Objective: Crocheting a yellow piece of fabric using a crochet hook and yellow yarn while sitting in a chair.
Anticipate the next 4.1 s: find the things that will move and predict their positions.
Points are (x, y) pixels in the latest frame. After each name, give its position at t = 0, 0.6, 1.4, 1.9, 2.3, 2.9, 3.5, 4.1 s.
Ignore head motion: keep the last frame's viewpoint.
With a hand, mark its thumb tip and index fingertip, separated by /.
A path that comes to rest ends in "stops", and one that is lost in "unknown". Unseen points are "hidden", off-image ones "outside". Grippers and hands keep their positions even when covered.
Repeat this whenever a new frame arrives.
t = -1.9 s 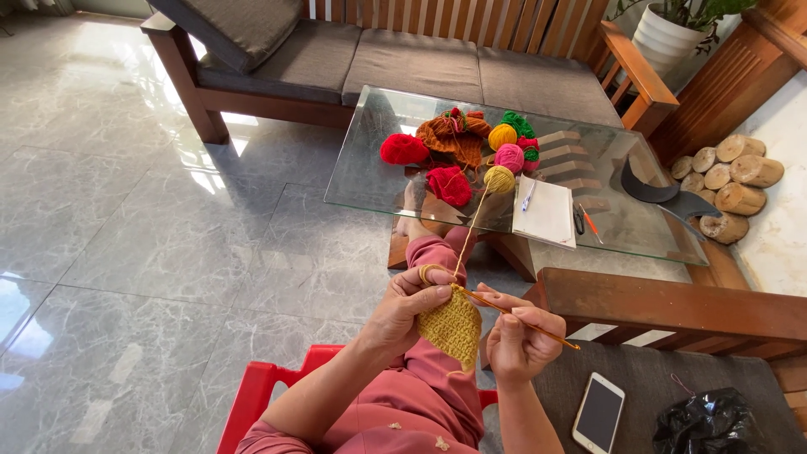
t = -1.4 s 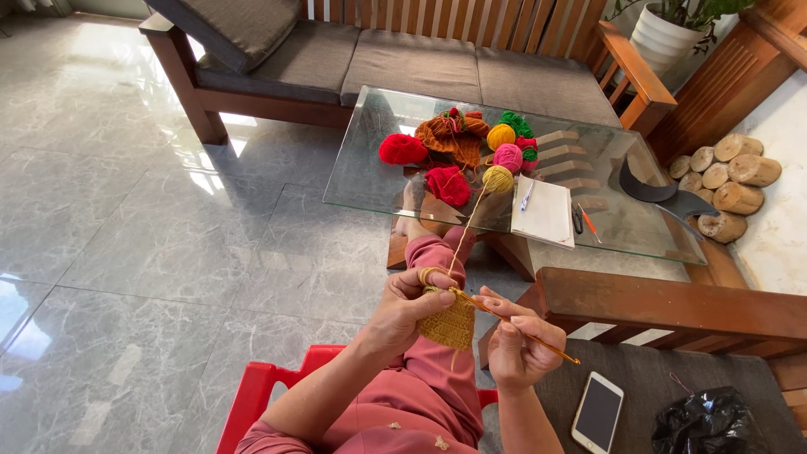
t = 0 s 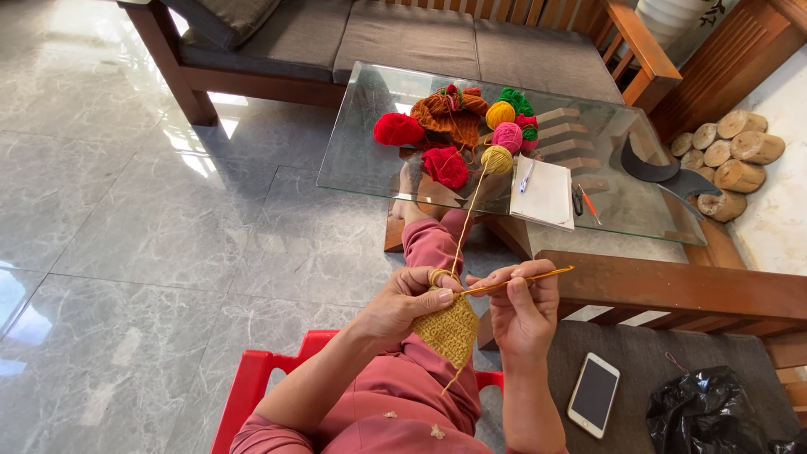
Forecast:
orange crochet hook: (514, 281) (486, 305) (484, 302) (504, 297) (517, 301) (502, 304) (490, 307) (480, 309)
yellow crocheted fabric piece: (449, 329) (448, 309) (444, 311) (445, 320) (441, 318) (445, 310) (448, 293) (438, 295)
left hand: (454, 298)/(457, 289) (454, 298)/(428, 231) (459, 301)/(438, 235) (455, 312)/(452, 246) (451, 306)/(451, 249) (454, 306)/(443, 243) (445, 286)/(423, 246) (446, 281)/(406, 223)
right hand: (518, 280)/(520, 277) (472, 299)/(482, 301) (469, 294)/(474, 294) (498, 299)/(504, 298) (512, 302)/(520, 302) (491, 307)/(501, 305) (479, 308)/(487, 305) (467, 303)/(476, 305)

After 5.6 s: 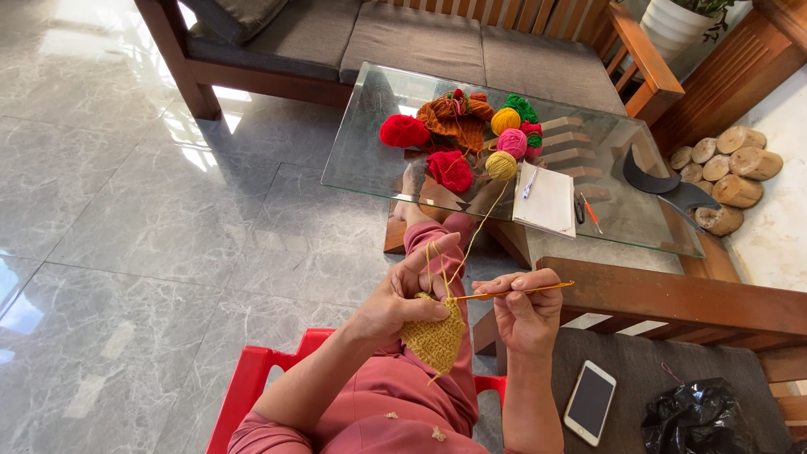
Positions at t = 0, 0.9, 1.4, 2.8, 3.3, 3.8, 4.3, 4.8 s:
orange crochet hook: (511, 291) (510, 289) (519, 295) (504, 301) (515, 317) (499, 315) (495, 312) (512, 299)
yellow crocheted fabric piece: (435, 333) (448, 305) (445, 291) (458, 307) (464, 316) (458, 310) stops
left hand: (447, 312)/(450, 236) (457, 291)/(447, 235) (454, 283)/(449, 254) (439, 271)/(406, 217) (442, 278)/(434, 288) (466, 311)/(434, 210) (462, 303)/(419, 217) (466, 314)/(440, 222)
right hand: (512, 293)/(519, 289) (518, 291)/(520, 285) (514, 295)/(525, 290) (499, 298)/(497, 294) (509, 315)/(510, 310) (495, 314)/(496, 309) (483, 305)/(483, 303) (522, 302)/(510, 297)

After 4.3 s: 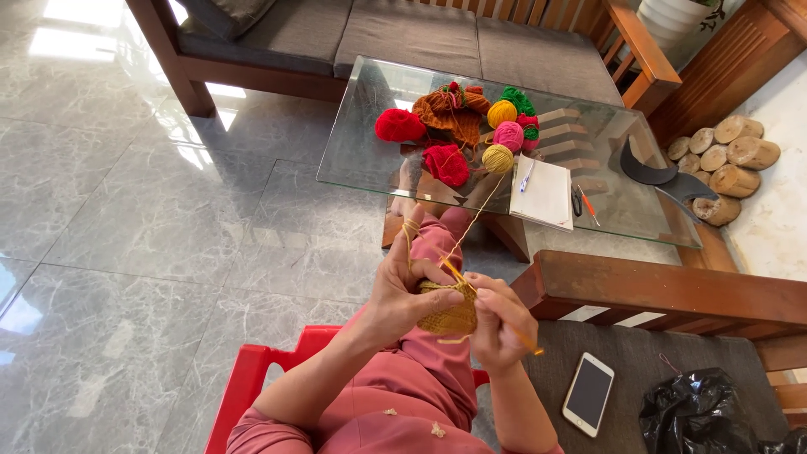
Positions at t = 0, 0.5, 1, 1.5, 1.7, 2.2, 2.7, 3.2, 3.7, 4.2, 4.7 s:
orange crochet hook: (490, 306) (508, 293) (518, 292) (515, 295) (503, 307) (463, 312) (517, 320) (488, 306) (492, 302) (514, 293) (481, 310)
yellow crocheted fabric piece: (448, 310) (449, 311) (437, 315) (439, 311) (439, 303) (433, 303) (442, 313) (446, 309) (440, 309) (438, 325) (442, 309)
left hand: (457, 298)/(413, 212) (462, 309)/(435, 217) (450, 315)/(438, 223) (449, 308)/(435, 225) (447, 298)/(435, 225) (451, 293)/(423, 223) (449, 304)/(438, 228) (460, 298)/(437, 224) (442, 300)/(428, 229) (447, 305)/(456, 249) (462, 297)/(446, 233)
right hand: (479, 299)/(479, 298) (518, 296)/(506, 291) (523, 293)/(511, 290) (514, 297)/(504, 292) (488, 303)/(484, 299) (454, 304)/(455, 303) (514, 317)/(509, 317) (479, 303)/(482, 298) (486, 304)/(483, 296) (517, 295)/(511, 293) (469, 304)/(472, 305)

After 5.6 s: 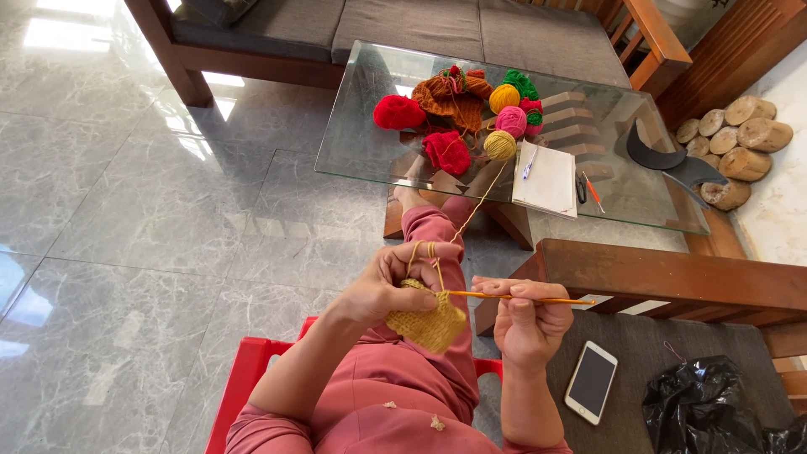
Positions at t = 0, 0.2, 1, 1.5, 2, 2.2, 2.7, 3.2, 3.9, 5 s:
orange crochet hook: (518, 298) (517, 294) (501, 279) (516, 316) (520, 284) (523, 289) (516, 321) (482, 320) (518, 328) (506, 299)
yellow crocheted fabric piece: (429, 319) (429, 331) (461, 314) (460, 316) (451, 317) (450, 315) (458, 304) (455, 292) (451, 305) (443, 306)
left hand: (437, 305)/(452, 249) (437, 316)/(455, 269) (463, 320)/(416, 197) (468, 312)/(443, 217) (456, 309)/(444, 218) (454, 306)/(444, 221) (448, 290)/(451, 237) (451, 276)/(453, 252) (448, 287)/(444, 221) (447, 293)/(431, 220)
right hand: (520, 298)/(516, 295) (525, 293)/(518, 293) (505, 280)/(498, 280) (513, 318)/(519, 312) (531, 286)/(523, 283) (531, 290)/(524, 287) (503, 310)/(506, 306) (469, 315)/(471, 308) (510, 326)/(521, 320) (497, 298)/(493, 295)

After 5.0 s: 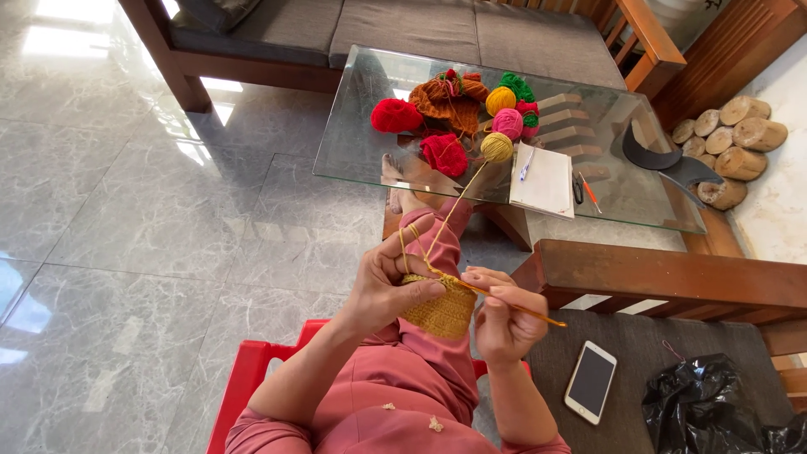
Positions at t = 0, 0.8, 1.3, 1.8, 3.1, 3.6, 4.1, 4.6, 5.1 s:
orange crochet hook: (502, 299) (487, 304) (478, 299) (508, 311) (508, 279) (486, 324) (508, 283) (518, 291) (511, 315)
yellow crocheted fabric piece: (440, 306) (443, 309) (434, 311) (412, 325) (458, 308) (449, 310) (448, 317) (447, 317) (451, 311)
left hand: (444, 293)/(428, 221) (452, 288)/(449, 231) (441, 292)/(434, 230) (424, 302)/(441, 260) (427, 265)/(457, 239) (458, 304)/(457, 250) (447, 310)/(453, 258) (446, 302)/(453, 261) (430, 288)/(453, 262)
right hand: (493, 297)/(489, 295) (479, 304)/(486, 302) (468, 302)/(471, 299) (509, 315)/(508, 309) (511, 277)/(512, 276) (475, 317)/(484, 322) (520, 282)/(516, 280) (524, 291)/(521, 289) (504, 303)/(499, 317)

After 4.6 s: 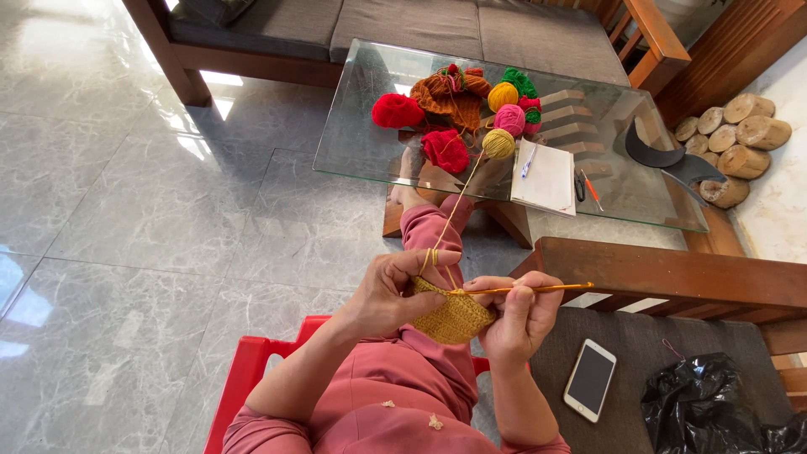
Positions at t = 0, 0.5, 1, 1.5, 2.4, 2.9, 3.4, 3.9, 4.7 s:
orange crochet hook: (522, 289) (516, 312) (470, 301) (507, 328) (521, 277) (517, 288) (497, 301) (493, 307) (523, 299)
yellow crocheted fabric piece: (450, 314) (455, 308) (439, 297) (449, 302) (464, 312) (489, 323) (472, 337) (458, 307) (446, 315)
left hand: (449, 299)/(457, 257) (433, 285)/(457, 259) (457, 288)/(444, 231) (453, 294)/(450, 249) (460, 294)/(458, 257) (446, 274)/(445, 263) (412, 262)/(433, 281) (466, 289)/(430, 211) (447, 294)/(460, 242)
right hand: (529, 289)/(526, 286) (508, 300)/(503, 314) (461, 296)/(468, 298) (494, 325)/(500, 316) (537, 278)/(534, 277) (531, 283)/(528, 285) (506, 297)/(505, 296) (487, 306)/(483, 307) (529, 297)/(530, 299)

